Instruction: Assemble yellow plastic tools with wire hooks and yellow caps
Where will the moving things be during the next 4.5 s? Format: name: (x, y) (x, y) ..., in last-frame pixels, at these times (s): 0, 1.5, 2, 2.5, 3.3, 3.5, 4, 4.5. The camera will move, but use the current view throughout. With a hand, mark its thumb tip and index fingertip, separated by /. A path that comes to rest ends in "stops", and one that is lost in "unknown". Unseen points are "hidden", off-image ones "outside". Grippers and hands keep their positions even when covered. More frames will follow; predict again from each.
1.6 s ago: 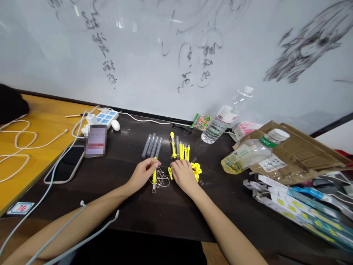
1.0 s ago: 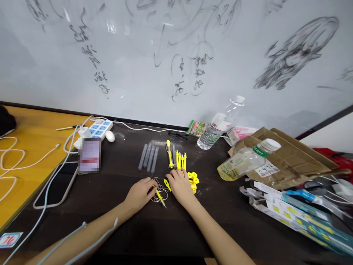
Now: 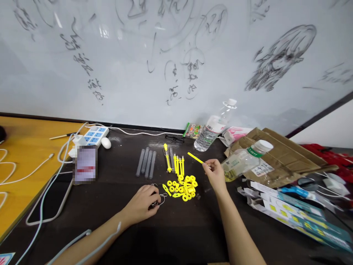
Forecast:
yellow plastic rod with metal tip: (196, 159) (186, 168) stops
long yellow tool with wire hook: (168, 159) (166, 167) (148, 203) (147, 213) (143, 212) (143, 213) (142, 213) (154, 195)
yellow plastic cap: (165, 146) (158, 150) (156, 175) (165, 197) (162, 192) (162, 192) (163, 194) (171, 185)
left hand: (156, 205)/(159, 204) (161, 213)/(169, 196) (154, 189)/(156, 190) (163, 206)/(161, 210) (161, 199)/(161, 201) (160, 198)/(160, 202) (161, 200)/(162, 200) (148, 180)/(158, 188)
right hand: (203, 162)/(206, 163) (162, 166)/(167, 172) (154, 201)/(155, 211) (166, 184)/(174, 195) (164, 187)/(167, 189) (165, 188)/(166, 189) (165, 187)/(168, 189) (174, 177)/(178, 180)

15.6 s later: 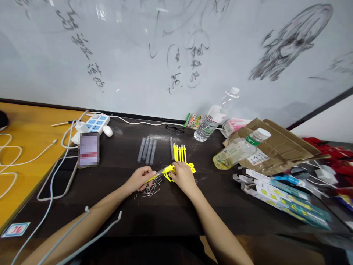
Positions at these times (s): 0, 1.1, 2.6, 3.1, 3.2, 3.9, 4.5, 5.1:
long yellow tool with wire hook: (153, 177) (153, 177) (150, 182) (150, 183) (150, 183) (150, 186) (144, 193) (142, 190)
yellow plastic cap: (168, 169) (167, 166) (164, 170) (163, 168) (162, 168) (163, 169) (156, 173) (158, 177)
left hand: (157, 172)/(151, 177) (159, 175)/(157, 174) (159, 178)/(162, 166) (159, 177)/(161, 165) (158, 177)/(161, 165) (159, 179)/(160, 166) (158, 178)/(160, 166) (159, 183)/(167, 171)
right hand: (173, 170)/(172, 170) (167, 168)/(175, 167) (165, 174)/(165, 179) (167, 171)/(168, 172) (166, 170)/(167, 172) (163, 169)/(163, 169) (156, 175)/(156, 176) (157, 180)/(157, 176)

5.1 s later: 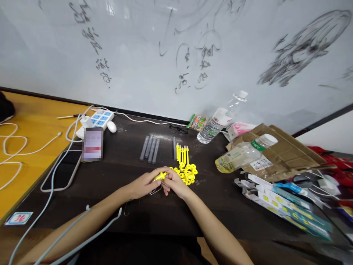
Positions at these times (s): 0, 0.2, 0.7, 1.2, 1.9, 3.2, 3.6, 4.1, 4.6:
long yellow tool with wire hook: (145, 188) (144, 188) (145, 187) (145, 188) (143, 190) (140, 181) (142, 183) (145, 182) (146, 181)
yellow plastic cap: (161, 176) (160, 176) (161, 176) (161, 178) (160, 176) (155, 165) (158, 172) (161, 172) (166, 170)
left hand: (162, 182)/(170, 171) (162, 181)/(166, 174) (163, 182)/(166, 174) (162, 183)/(164, 175) (162, 179)/(163, 175) (154, 168)/(158, 161) (157, 177)/(162, 162) (159, 179)/(163, 164) (158, 179)/(163, 165)
right hand: (160, 179)/(160, 175) (161, 177)/(160, 176) (160, 175)/(160, 176) (160, 177)/(159, 176) (160, 177)/(159, 178) (157, 178)/(156, 174) (160, 176)/(160, 168) (164, 171)/(162, 169) (169, 168)/(168, 167)

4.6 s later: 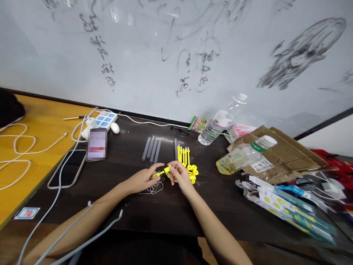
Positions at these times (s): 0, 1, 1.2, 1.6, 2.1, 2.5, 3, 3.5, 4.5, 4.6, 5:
yellow plastic cap: (167, 170) (173, 172) (181, 162) (178, 163) hidden hidden hidden hidden hidden hidden hidden
left hand: (160, 178)/(164, 165) (161, 179)/(165, 165) (161, 179)/(165, 165) (161, 181)/(166, 167) (161, 182)/(167, 168) (161, 180)/(166, 165) (162, 180)/(166, 163) (161, 180)/(166, 164) (154, 161)/(154, 160) (155, 161)/(155, 159) (162, 171)/(163, 160)
right hand: (170, 167)/(169, 166) (172, 170)/(170, 166) (179, 165)/(178, 162) (177, 164)/(175, 163) (176, 163)/(174, 163) (172, 166)/(171, 166) (164, 177)/(161, 173) (172, 171)/(172, 171) (158, 181)/(157, 179) (157, 181)/(157, 180) (150, 182)/(155, 187)

